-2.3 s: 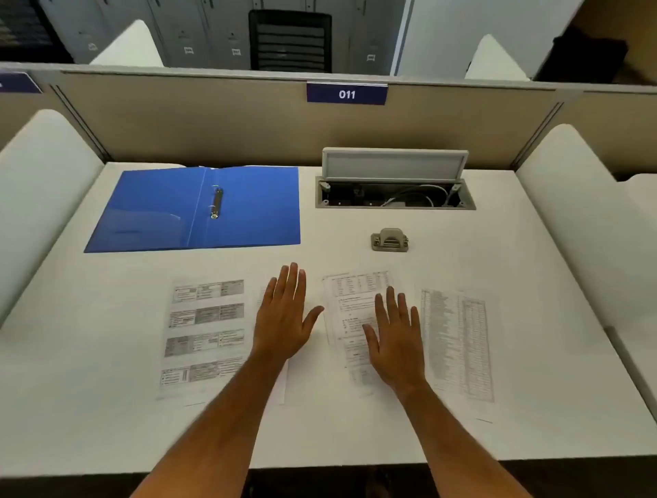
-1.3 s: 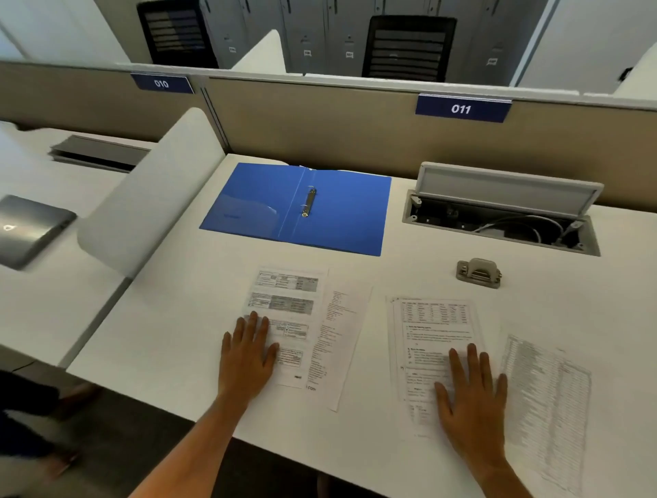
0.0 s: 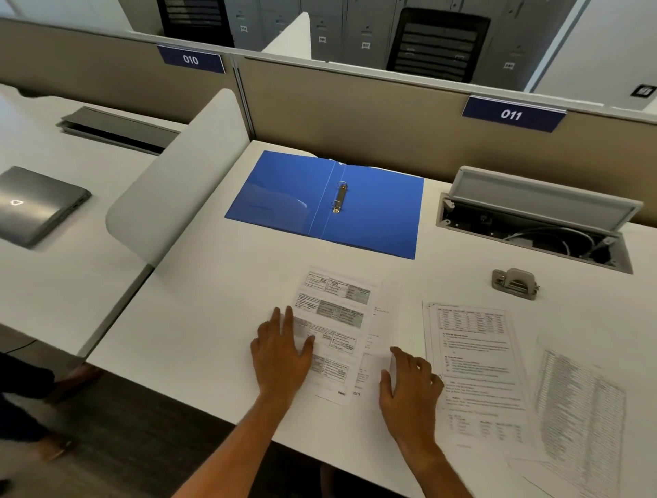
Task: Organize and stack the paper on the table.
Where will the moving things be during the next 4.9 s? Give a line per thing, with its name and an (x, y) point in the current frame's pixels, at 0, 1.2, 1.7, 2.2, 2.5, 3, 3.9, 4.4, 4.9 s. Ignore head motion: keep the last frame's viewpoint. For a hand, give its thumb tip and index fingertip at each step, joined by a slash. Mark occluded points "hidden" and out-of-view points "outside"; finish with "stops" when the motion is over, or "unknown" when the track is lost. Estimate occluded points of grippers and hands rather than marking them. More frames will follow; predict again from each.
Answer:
paper sheet with two-column list: (378, 339) (407, 326) (404, 314) (334, 333) (337, 335) (368, 343) (378, 346) (353, 363) hidden
paper with text and small tables: (478, 375) (478, 375) (478, 375) (478, 375) (478, 375) (478, 375) (488, 364) (413, 354) (390, 346)
left hand: (311, 339)/(287, 312) (313, 339)/(285, 320) (313, 339)/(285, 329) (301, 324)/(293, 327) (305, 325)/(299, 326) (337, 330)/(329, 326) (350, 338)/(337, 337) (346, 324)/(343, 341) (348, 337)/(339, 339)
right hand: (386, 373)/(393, 355) (436, 338)/(437, 330) (442, 328)/(443, 321) (367, 341)/(368, 344) (469, 369)/(489, 368) (510, 400)/(528, 412) (499, 371)/(507, 360) (431, 366)/(446, 361) (428, 356)/(430, 367)

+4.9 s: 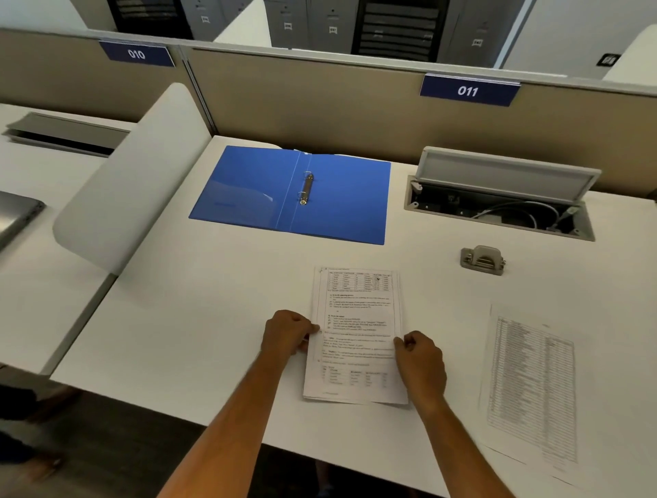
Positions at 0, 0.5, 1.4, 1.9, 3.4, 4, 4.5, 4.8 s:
paper with text and small tables: (357, 334) (368, 338) (379, 348) (344, 343) hidden hidden hidden hidden
paper with long grid table: (534, 388) (534, 388) (511, 360) (399, 344) (355, 330) (383, 305) (396, 302) (382, 293)
left hand: (318, 328)/(310, 332) (320, 329)/(311, 332) (323, 332)/(314, 334) (324, 330)/(315, 335) (324, 316)/(325, 313) (340, 312)/(342, 307) (320, 299)/(317, 273) (326, 294)/(324, 281)
right hand: (399, 340)/(401, 351) (501, 373)/(517, 372) (544, 374)/(547, 358) (425, 353)/(427, 338) (412, 350)/(421, 347) (389, 351)/(409, 327) (439, 335)/(442, 328) (440, 328)/(440, 317)

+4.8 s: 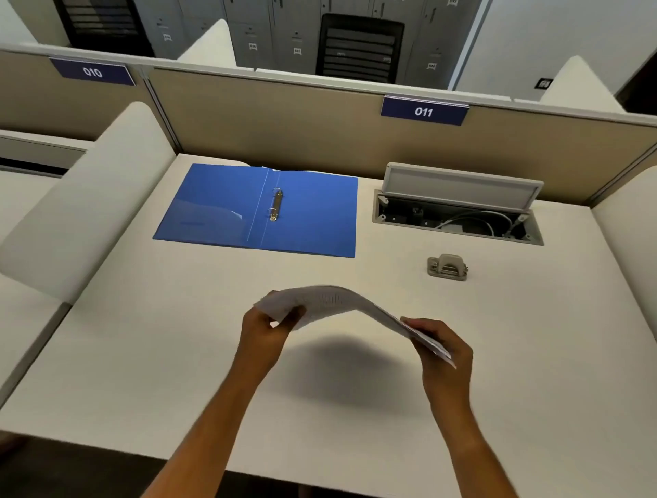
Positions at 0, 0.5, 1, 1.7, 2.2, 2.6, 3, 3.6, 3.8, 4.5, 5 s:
paper with long grid table: (354, 306) (366, 320) (359, 331) (358, 333) (359, 331) (385, 308) (376, 291) (375, 318) (374, 308) (371, 279) (390, 289)
left hand: (299, 310)/(297, 297) (308, 326)/(306, 317) (305, 329)/(303, 324) (306, 329)/(305, 329) (307, 305)/(317, 295) (332, 281)/(326, 237) (343, 285)/(339, 277) (343, 316)/(343, 312) (342, 308)/(340, 300) (350, 303)/(340, 282) (320, 301)/(317, 280)
right hand: (411, 336)/(410, 326) (406, 345)/(416, 335) (399, 354)/(401, 359) (403, 356)/(405, 360) (420, 342)/(438, 300) (405, 324)/(410, 326) (391, 311)/(401, 303) (383, 336)/(393, 328) (386, 330)/(396, 334) (407, 327)/(414, 306) (433, 328)/(438, 315)

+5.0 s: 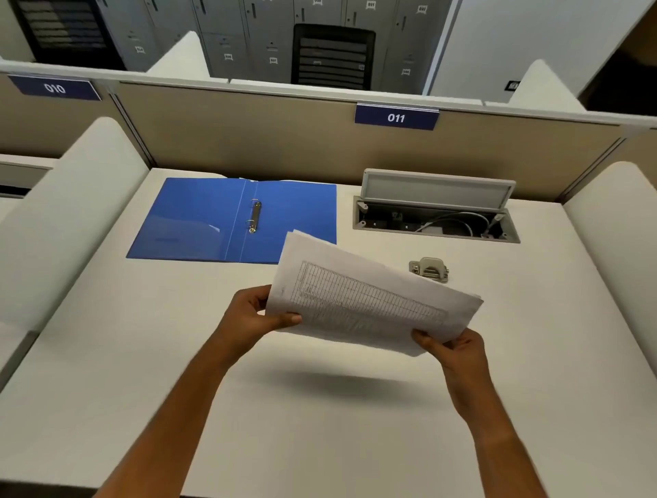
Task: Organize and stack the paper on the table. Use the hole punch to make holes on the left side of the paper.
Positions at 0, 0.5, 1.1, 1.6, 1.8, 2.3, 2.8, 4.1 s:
paper with long grid table: (370, 298) (366, 329) (369, 342) (382, 343) (395, 340) (480, 355) (545, 344) (459, 330)
small grey metal hole punch: (429, 269) (429, 269) (429, 269) (429, 269) (429, 269) (429, 269) (434, 270) (382, 281)
left hand: (299, 315)/(295, 292) (310, 338)/(301, 322) (312, 343)/(305, 343) (321, 319)/(324, 315) (352, 294)/(352, 291) (447, 297)/(442, 283) (441, 264)/(431, 247) (381, 266)/(381, 270)
right hand: (414, 335)/(418, 321) (404, 344)/(414, 336) (409, 350)/(418, 344) (450, 343)/(469, 307) (432, 351)/(434, 307) (498, 339)/(497, 337) (571, 344)/(574, 341) (499, 317)/(498, 299)

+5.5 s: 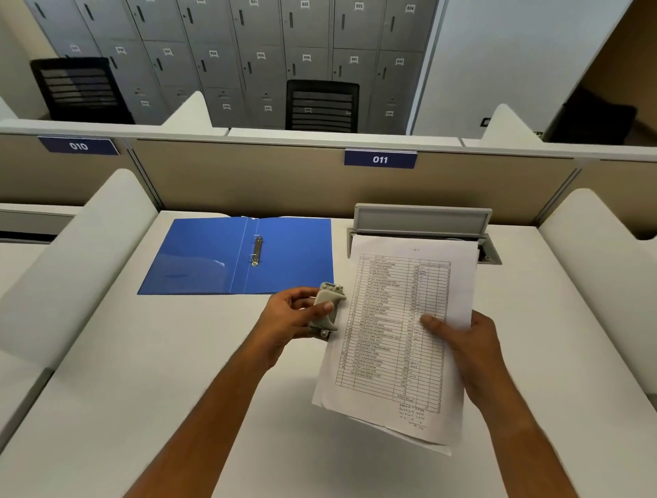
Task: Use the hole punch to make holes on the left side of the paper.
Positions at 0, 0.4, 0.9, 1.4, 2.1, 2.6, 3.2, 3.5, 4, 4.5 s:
right hand: (424, 318)/(429, 306) (426, 317)/(431, 305) (421, 316)/(426, 304) (423, 306)/(422, 293) (424, 309)/(423, 298) (421, 313)/(421, 300) stops

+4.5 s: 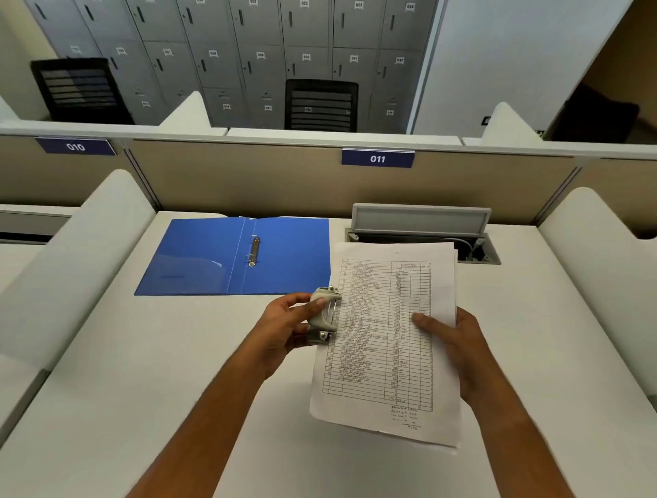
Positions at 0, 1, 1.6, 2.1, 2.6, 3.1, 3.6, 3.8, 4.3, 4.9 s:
paper with long grid table: (385, 339) (387, 335) (387, 338) (389, 341) (388, 343) (386, 344) (383, 343) (385, 342) (402, 345) (383, 383)
small grey metal hole punch: (323, 315) (324, 313) (324, 316) (325, 318) (324, 321) (322, 321) (323, 316) (323, 317) (296, 333) (277, 367)
left hand: (324, 299)/(322, 299) (325, 299)/(329, 300) (325, 301)/(329, 302) (324, 305)/(330, 306) (323, 311)/(323, 310) (323, 311)/(323, 310) (322, 304)/(328, 304) (323, 304)/(326, 304) (302, 319)/(294, 319) (284, 359)/(274, 358)
right hand: (415, 317)/(414, 304) (416, 314)/(414, 302) (415, 316)/(413, 303) (417, 319)/(415, 304) (415, 322)/(413, 310) (413, 323)/(412, 310) (413, 321)/(411, 308) (412, 321)/(411, 308) (428, 326)/(425, 312) (401, 362)/(401, 351)

